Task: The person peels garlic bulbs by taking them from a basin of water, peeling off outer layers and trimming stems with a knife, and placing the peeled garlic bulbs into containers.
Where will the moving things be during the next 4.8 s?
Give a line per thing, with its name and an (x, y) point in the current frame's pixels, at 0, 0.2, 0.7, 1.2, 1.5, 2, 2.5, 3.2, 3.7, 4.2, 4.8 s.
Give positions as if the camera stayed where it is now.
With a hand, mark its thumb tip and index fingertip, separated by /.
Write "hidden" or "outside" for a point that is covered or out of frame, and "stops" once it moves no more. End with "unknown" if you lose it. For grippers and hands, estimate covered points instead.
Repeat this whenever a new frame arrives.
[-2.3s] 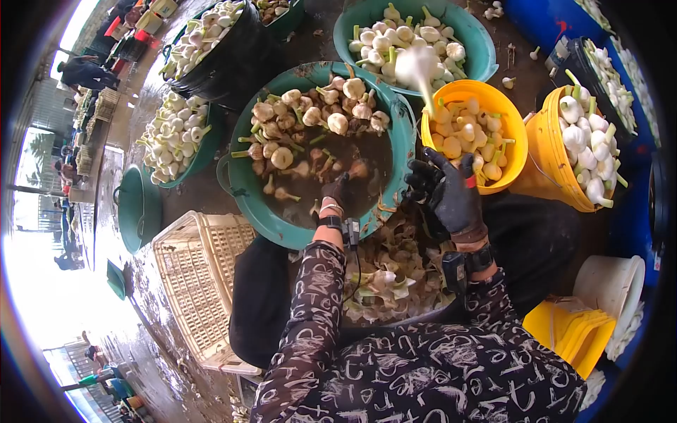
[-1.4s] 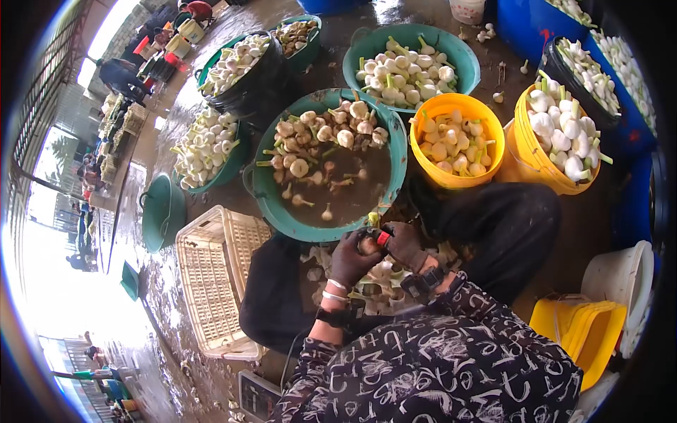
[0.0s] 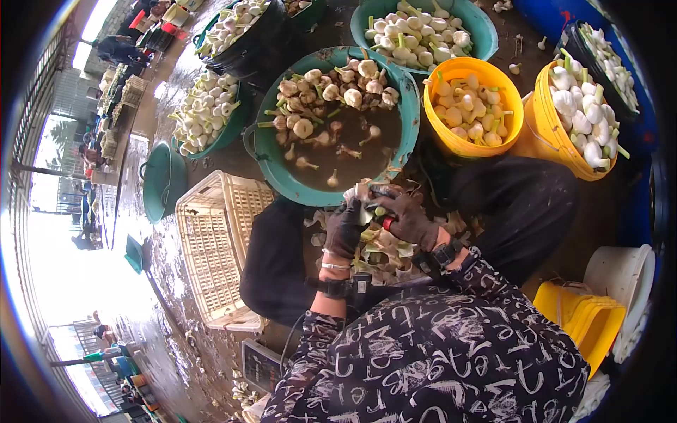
small knife with red collar: (387, 223) (410, 188) (402, 193) (420, 182) (413, 187) (419, 170) (431, 153) (409, 195) (401, 209) (409, 193) (406, 190)
large garlic bulb: (374, 203) (383, 198) (388, 212) (405, 188) (388, 195) (393, 183) (395, 157) hidden hidden hidden hidden
small garlic bulb: (332, 181) (332, 181) (332, 181) (332, 181) (332, 181) (331, 176) (363, 173) (378, 196) (379, 207) (392, 196) (391, 201)
left hand: (361, 208)/(359, 197) (353, 215)/(357, 206) (374, 208)/(371, 199) (351, 237)/(363, 231) (385, 215)/(384, 202) (340, 180)/(328, 173) (371, 182)/(362, 175) (393, 204)/(381, 192) (383, 215)/(382, 203) (382, 218)/(385, 213) (387, 213)/(386, 212)
right hand: (383, 214)/(372, 197) (403, 184)/(395, 185) (396, 190)/(391, 197) (407, 186)/(395, 183) (406, 175)/(390, 186) (413, 161)/(401, 178) (427, 142)/(414, 148) (397, 187)/(389, 196) (392, 210)/(391, 212) (393, 197)/(392, 192) (396, 188)/(387, 202)

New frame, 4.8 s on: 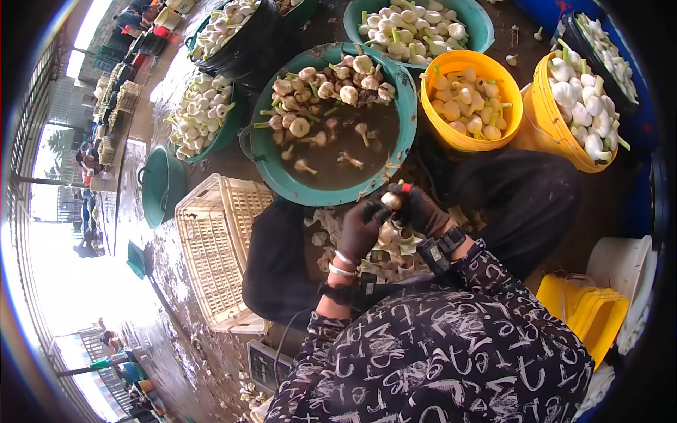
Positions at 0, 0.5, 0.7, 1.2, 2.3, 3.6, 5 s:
small knife with red collar: (406, 188) (404, 190) (402, 197) (400, 210) (414, 177) (425, 167) (411, 184)
small garlic bulb: (390, 201) (388, 195) (388, 199) (387, 208) (402, 190) (406, 175) hidden
garlic bulb with stem: (346, 158) (346, 158) (346, 158) (346, 158) (346, 158) (346, 158) (390, 190)
left hand: (387, 213)/(386, 211) (380, 206)/(374, 195) (386, 205)/(383, 191) (395, 221)/(390, 212) (400, 252)/(393, 247) (365, 206)/(357, 194) (392, 200)/(387, 183)
right hand: (396, 186)/(387, 200) (396, 180)/(393, 198) (395, 189)/(398, 195) (392, 205)/(396, 202) (405, 172)/(403, 186) (417, 156)/(404, 175) (405, 178)/(392, 189)

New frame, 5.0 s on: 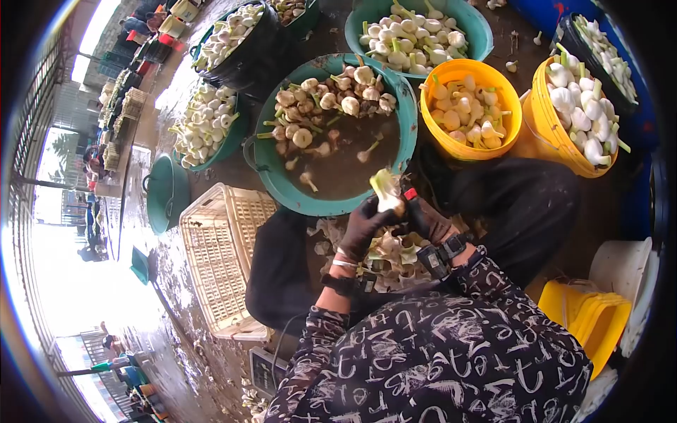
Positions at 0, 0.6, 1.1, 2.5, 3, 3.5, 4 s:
small knife with red collar: (410, 195) (394, 227) (387, 228) (400, 208) (422, 181) (439, 170) (409, 183)
garlic bulb with stem: (389, 201) (385, 207) (380, 214) (379, 215) (396, 195) (398, 174) (447, 102)
small garlic bulb with long stem: (364, 157) (364, 157) (364, 157) (364, 157) (364, 157) (364, 157) (370, 109)
left hand: (392, 211)/(387, 194) (372, 211)/(375, 209) (364, 217)/(363, 210) (380, 214)/(382, 203) (389, 278)/(383, 269) (363, 178)/(352, 181) (391, 166)/(389, 163)
right hand: (405, 188)/(392, 199) (390, 214)/(375, 189) (382, 221)/(376, 210) (390, 201)/(380, 193) (413, 176)/(407, 176) (435, 159)/(415, 159) (402, 177)/(410, 183)

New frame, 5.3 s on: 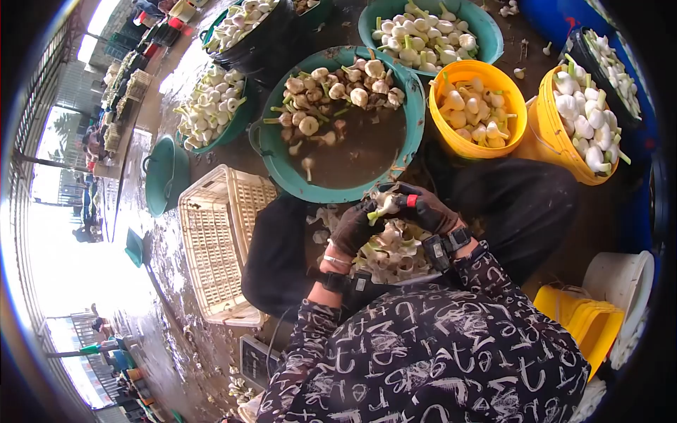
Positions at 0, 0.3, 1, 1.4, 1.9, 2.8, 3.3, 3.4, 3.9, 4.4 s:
small knife with red collar: (410, 201) (395, 213) (405, 195) (403, 197) (404, 199) (424, 176) (455, 94) (453, 87) (440, 38) (386, 181)
garlic bulb with stem: (455, 100) (455, 100) (455, 100) (455, 100) (455, 100) (455, 100) (442, 60) (438, 51) (416, 4) hidden
small garlic bulb with long stem: (387, 203) (382, 202) (389, 200) (387, 211) (384, 202) (404, 193) (505, 115) stops
garlic bulb with stem: (307, 164) (307, 164) (307, 164) (307, 164) (307, 164) (307, 164) (307, 164) (307, 164) (340, 174) (381, 187)
left hand: (383, 214)/(384, 202) (382, 211)/(382, 201) (396, 201)/(388, 186) (400, 226)/(399, 206) (391, 205)/(389, 201) (375, 250)/(368, 236) (392, 209)/(384, 196) (386, 203)/(377, 194) (316, 165)/(301, 155) (372, 172)/(377, 182)
right hand: (398, 197)/(385, 193) (388, 204)/(383, 193) (399, 189)/(394, 192) (399, 192)/(393, 194) (397, 195)/(389, 191) (412, 173)/(413, 178) (460, 97)/(456, 90) (453, 103)/(449, 97) (439, 33)/(435, 5) (379, 177)/(384, 175)

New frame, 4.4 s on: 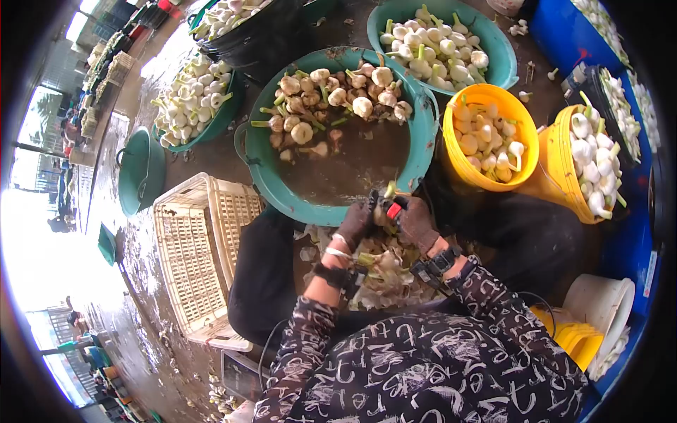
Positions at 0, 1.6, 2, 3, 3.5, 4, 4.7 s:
small knife with red collar: (394, 210) (420, 231) (427, 216) (480, 176) (421, 207) (421, 222) (417, 232)
garlic bulb with stem: (382, 211) (398, 237) (406, 220) (494, 146) stops
garlic bulb with thick green stem: (319, 149) (319, 149) (319, 149) (319, 149) (354, 163) (398, 227) (394, 235)
left hand: (379, 200)/(382, 210) (384, 242)/(386, 234) (391, 274)/(390, 264) (328, 166)/(328, 173) (363, 169)/(358, 165) (406, 240)/(398, 216) (390, 243)/(389, 232)
right hand: (387, 206)/(391, 203) (408, 232)/(406, 224) (415, 217)/(410, 217) (479, 167)/(436, 168) (419, 197)/(408, 201) (414, 218)/(412, 224) (405, 231)/(402, 228)

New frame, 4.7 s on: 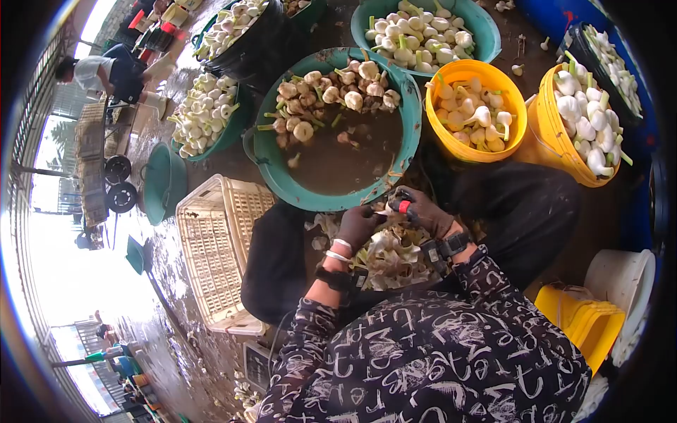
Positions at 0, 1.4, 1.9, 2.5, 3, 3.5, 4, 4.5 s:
small knife with red collar: (404, 206) (407, 202) (415, 194) (418, 186) (425, 180) (467, 144) (412, 182) (402, 195)
garlic bulb with thick green stem: (382, 210) (386, 210) (386, 215) (398, 199) (397, 192) (484, 111) (504, 134) (504, 134)
brownish garlic bulb: (344, 137) (344, 137) (344, 137) (344, 137) (344, 137) (344, 137) (363, 162) (384, 198)
left hand: (382, 220)/(381, 210) (387, 211)/(384, 206) (390, 226)/(387, 210) (393, 262)/(386, 249) (392, 220)/(393, 224) (350, 157)/(336, 137) (367, 163)/(368, 158) (395, 206)/(385, 189)
right hand: (391, 206)/(391, 204) (396, 198)/(390, 202) (407, 187)/(392, 184) (410, 177)/(406, 173) (419, 175)/(414, 176) (453, 138)/(426, 138) (404, 173)/(402, 178) (394, 187)/(396, 191)

